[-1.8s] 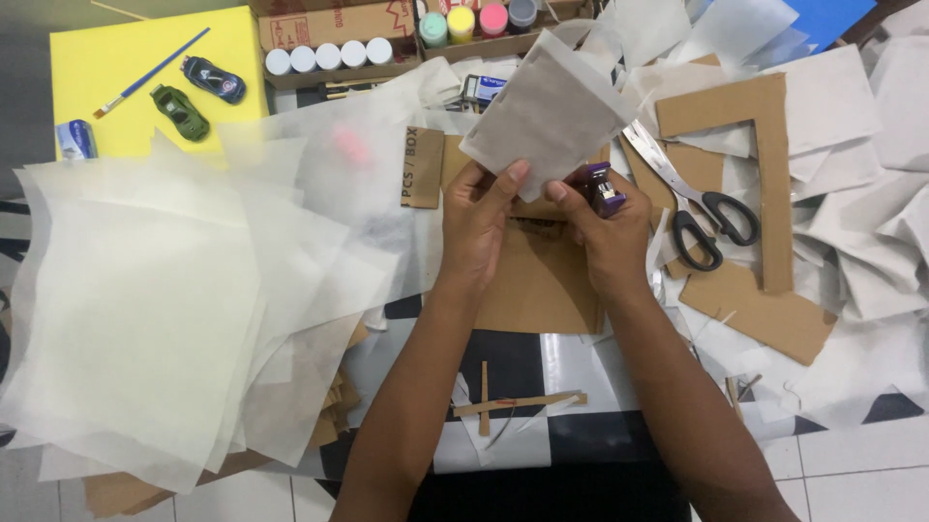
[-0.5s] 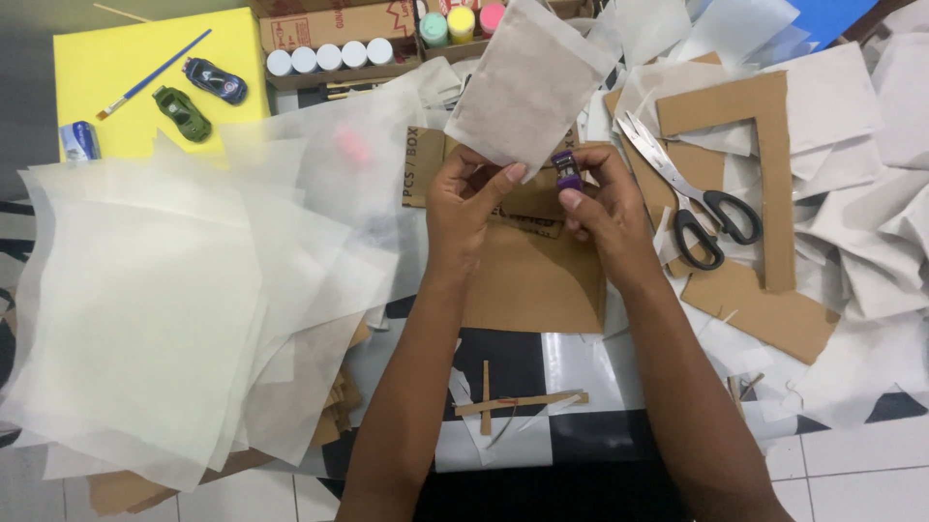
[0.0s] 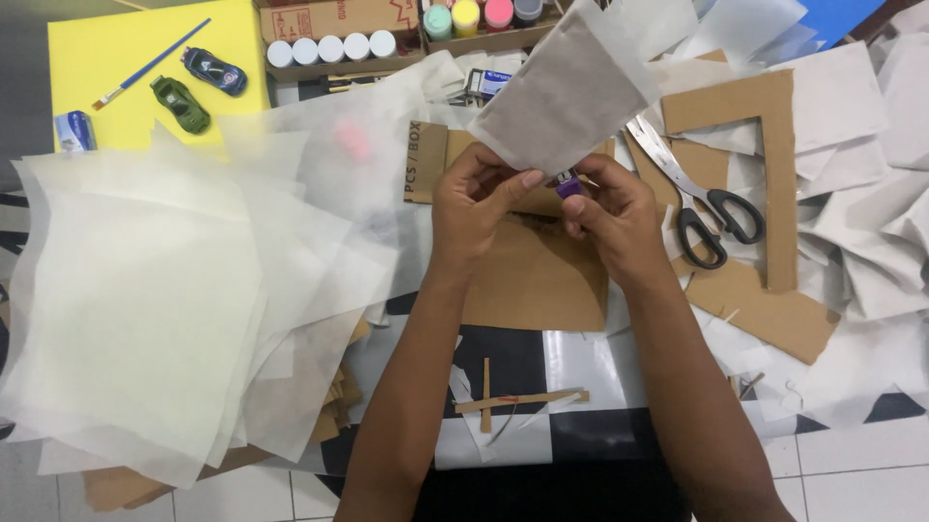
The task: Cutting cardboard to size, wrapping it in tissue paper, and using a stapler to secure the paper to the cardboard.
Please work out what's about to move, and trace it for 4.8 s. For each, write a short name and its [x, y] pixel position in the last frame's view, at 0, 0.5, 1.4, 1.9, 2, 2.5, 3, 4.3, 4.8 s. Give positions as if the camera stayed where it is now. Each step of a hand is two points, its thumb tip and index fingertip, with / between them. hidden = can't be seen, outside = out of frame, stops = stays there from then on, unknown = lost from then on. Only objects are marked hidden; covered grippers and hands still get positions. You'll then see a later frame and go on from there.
tissue-wrapped cardboard square: [563, 96] [567, 97] [566, 97] [566, 97] [566, 96] [554, 106] [493, 84] [553, 146] [549, 133]
purple stapler: [566, 181] [570, 185] [569, 181] [568, 180] [567, 180] [558, 183] [588, 167] [647, 157] [646, 159]
left hand: [540, 176]/[518, 167] [548, 177]/[526, 165] [550, 178]/[532, 163] [549, 177]/[530, 166] [550, 176]/[533, 165] [538, 163]/[523, 157] [485, 133]/[482, 127] [526, 152]/[513, 149] [565, 170]/[538, 138]
right hand: [567, 198]/[562, 165] [570, 200]/[563, 170] [573, 191]/[565, 172] [569, 190]/[566, 176] [571, 188]/[565, 175] [561, 190]/[559, 185] [597, 169]/[576, 144] [606, 155]/[610, 157] [600, 159]/[604, 157]

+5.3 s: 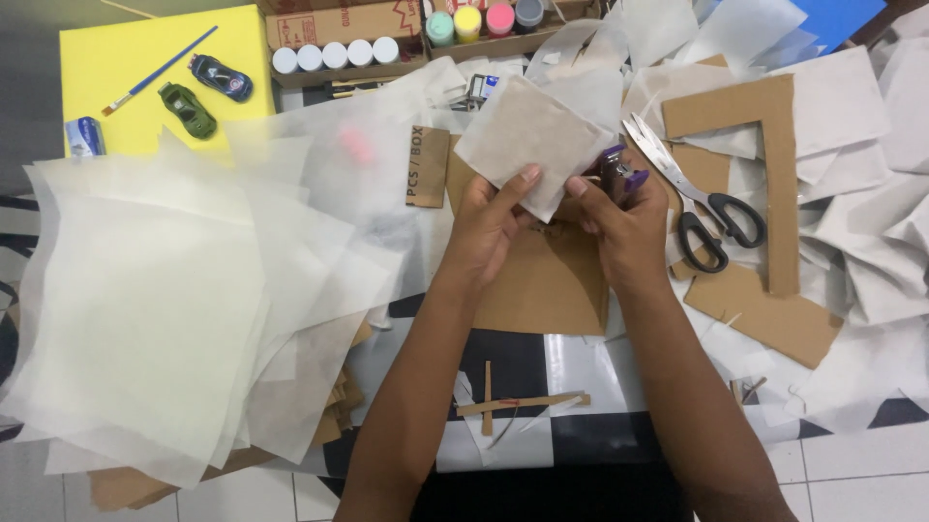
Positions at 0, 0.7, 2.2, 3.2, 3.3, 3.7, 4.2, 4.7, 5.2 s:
tissue-wrapped cardboard square: [531, 145] [537, 142] [521, 125] [537, 134] [539, 131] [553, 126] [492, 111] [546, 175] [566, 156]
purple stapler: [621, 171] [631, 165] [568, 185] [566, 185] [568, 184] [574, 182] [591, 174] [673, 166] [665, 162]
left hand: [543, 167]/[535, 150] [550, 175]/[536, 150] [540, 177]/[524, 166] [548, 183]/[533, 164] [548, 183]/[535, 167] [547, 181]/[537, 161] [486, 153]/[488, 136] [520, 179]/[512, 144] [556, 182]/[533, 141]
right hand: [573, 181]/[585, 165] [585, 176]/[593, 167] [560, 199]/[567, 164] [563, 201]/[568, 172] [564, 201]/[568, 171] [576, 187]/[579, 177] [595, 180]/[586, 152] [623, 164]/[632, 142] [618, 155]/[624, 152]

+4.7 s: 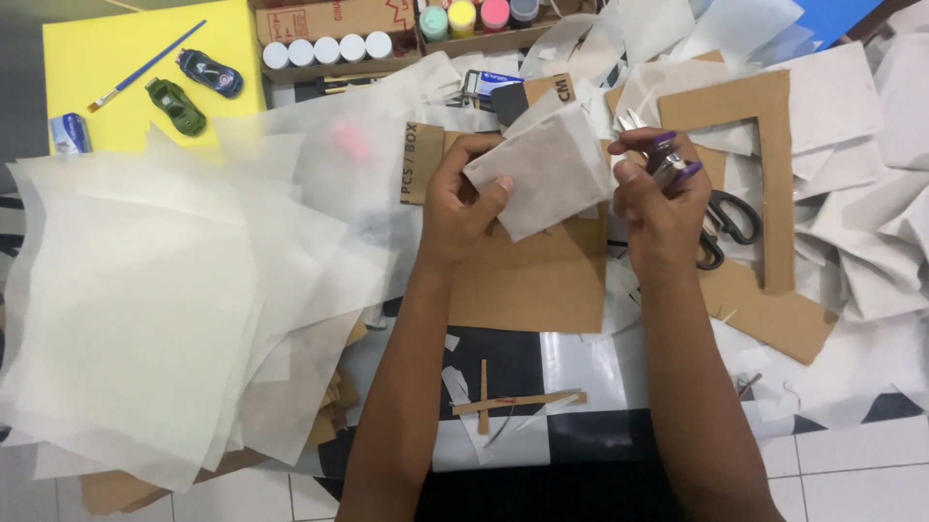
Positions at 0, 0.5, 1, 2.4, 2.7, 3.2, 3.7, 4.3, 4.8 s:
tissue-wrapped cardboard square: [540, 173] [561, 153] [547, 161] [526, 149] [525, 150] [524, 148] [529, 148] [532, 151] [522, 148]
purple stapler: [668, 162] [659, 159] [665, 173] [618, 174] [614, 176] [623, 171] [617, 170] [633, 173] [578, 188]
left hand: [514, 177]/[506, 142] [551, 179]/[527, 138] [514, 161]/[515, 159] [550, 176]/[523, 147] [546, 177]/[524, 148] [550, 182]/[528, 153] [556, 190]/[535, 164] [558, 196]/[537, 167] [552, 184]/[530, 159]
right hand: [617, 161]/[627, 138] [612, 151]/[618, 149] [615, 159]/[634, 133] [572, 178]/[577, 169] [564, 184]/[571, 167] [570, 181]/[583, 165] [564, 178]/[587, 165] [572, 174]/[595, 153] [566, 203]/[570, 170]

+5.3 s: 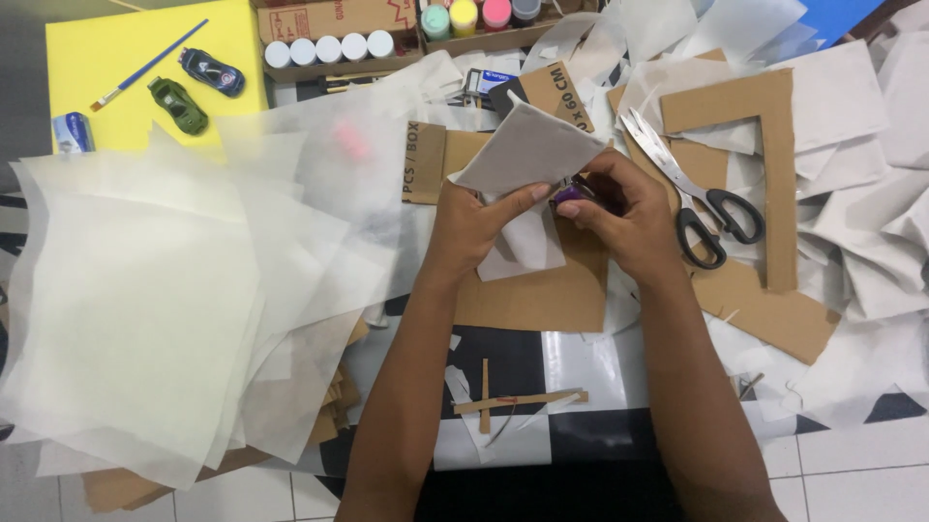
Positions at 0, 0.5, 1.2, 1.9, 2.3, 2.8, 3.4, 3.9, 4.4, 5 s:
tissue-wrapped cardboard square: [525, 152] [527, 153] [525, 154] [530, 150] [477, 121] [484, 119] [524, 128] [458, 108] [448, 110] [415, 141]
purple stapler: [569, 193] [572, 194] [571, 193] [571, 186] [587, 168] [571, 192] [563, 210] stops
black-handled scissors: [688, 188] [688, 188] [688, 188] [688, 188] [688, 188] [688, 188] [688, 188] [688, 188] [674, 195] [683, 210]
left hand: [545, 191]/[528, 165] [544, 195]/[523, 150] [546, 193]/[528, 168] [552, 186]/[530, 170] [508, 139]/[488, 121] [492, 139]/[488, 127] [509, 149]/[503, 124] [467, 140]/[463, 123] [443, 145]/[436, 112] [410, 159]/[432, 123]
right hand: [562, 203]/[573, 176] [562, 205]/[573, 177] [562, 203]/[571, 178] [568, 196]/[576, 180] [562, 185]/[580, 142] [540, 203]/[556, 152] [572, 180]/[560, 165] [654, 146]/[674, 119] [692, 230]/[708, 194] [705, 248]/[710, 206]

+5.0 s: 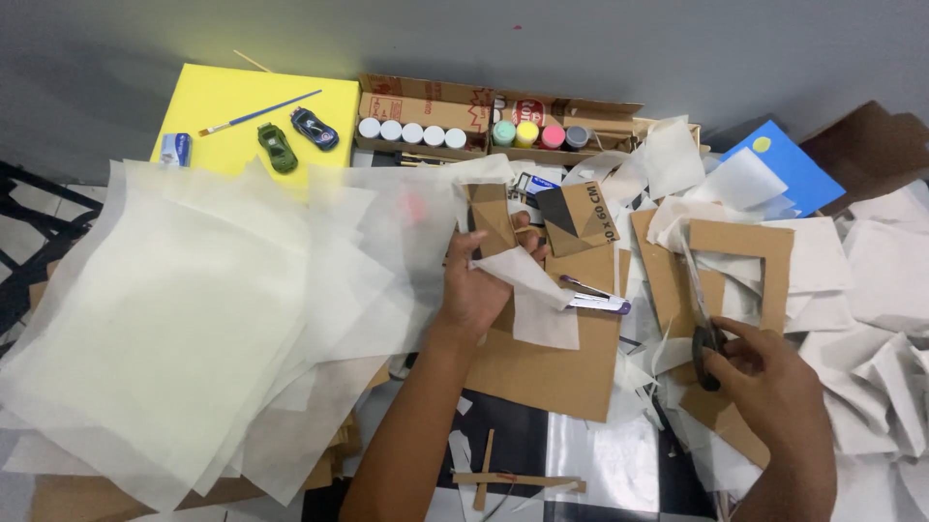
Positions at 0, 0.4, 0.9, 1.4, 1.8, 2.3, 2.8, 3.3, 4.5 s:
tissue-wrapped cardboard square: [491, 220] [471, 214] [465, 191] [472, 187] [468, 191] [512, 206] [520, 213] [526, 218] [565, 232]
black-handled scissors: [703, 319] [731, 311] [758, 306] [723, 265] [589, 264] [589, 265] [598, 267] [603, 267] [623, 262]
L-shaped cardboard piece: [777, 264] [744, 247] stops
left hand: [484, 233]/[507, 210] [443, 226]/[515, 184] [461, 214]/[471, 198] [476, 216]/[491, 223] [500, 214]/[502, 207] [537, 230]/[536, 218] [563, 243]/[561, 238] [563, 245]/[566, 247] [595, 258]/[591, 277]
right hand: [709, 358]/[713, 324] [752, 351]/[743, 314] [762, 367]/[727, 314] [676, 329]/[691, 262] [569, 333]/[602, 265] [564, 315]/[601, 258] [573, 310]/[603, 262] [597, 306]/[604, 263] [617, 289]/[625, 260]

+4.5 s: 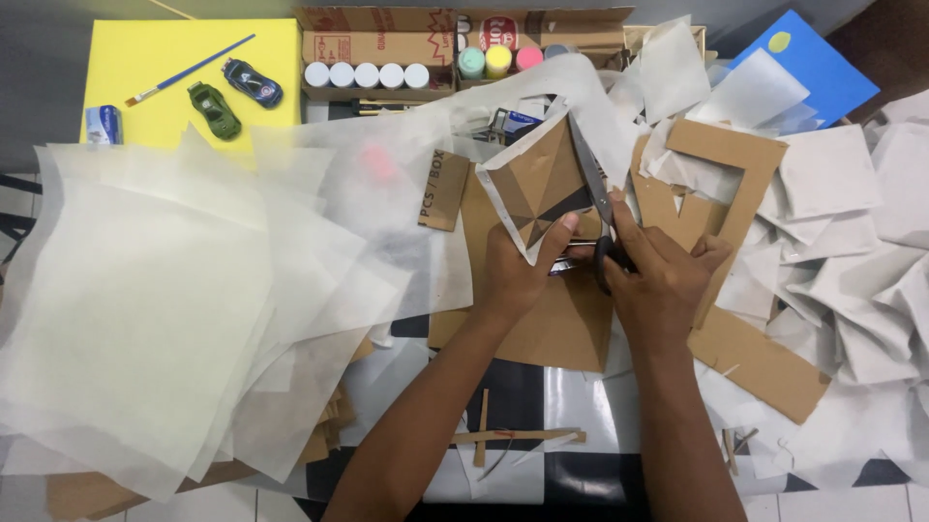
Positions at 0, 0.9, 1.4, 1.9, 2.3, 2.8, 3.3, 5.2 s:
tissue-wrapped cardboard square: [537, 178] [531, 172] [465, 156] [490, 147] [487, 148] [489, 144] [495, 146] [507, 145]
black-handled scissors: [601, 210] [635, 204] [684, 192] [675, 200] [672, 199] [671, 199] [657, 215] [646, 232]
left hand: [572, 206]/[571, 228] [559, 210]/[566, 221] [491, 195]/[507, 191] [501, 190]/[505, 192] [487, 190]/[480, 189] [489, 190]/[479, 194] [492, 189]/[484, 193] [502, 185]/[497, 182]
right hand: [607, 235]/[613, 202] [601, 237]/[642, 197] [630, 228]/[679, 193] [635, 234]/[685, 205] [647, 236]/[690, 219] [650, 232]/[682, 222] [661, 252]/[666, 236] [156, 379]/[155, 334]

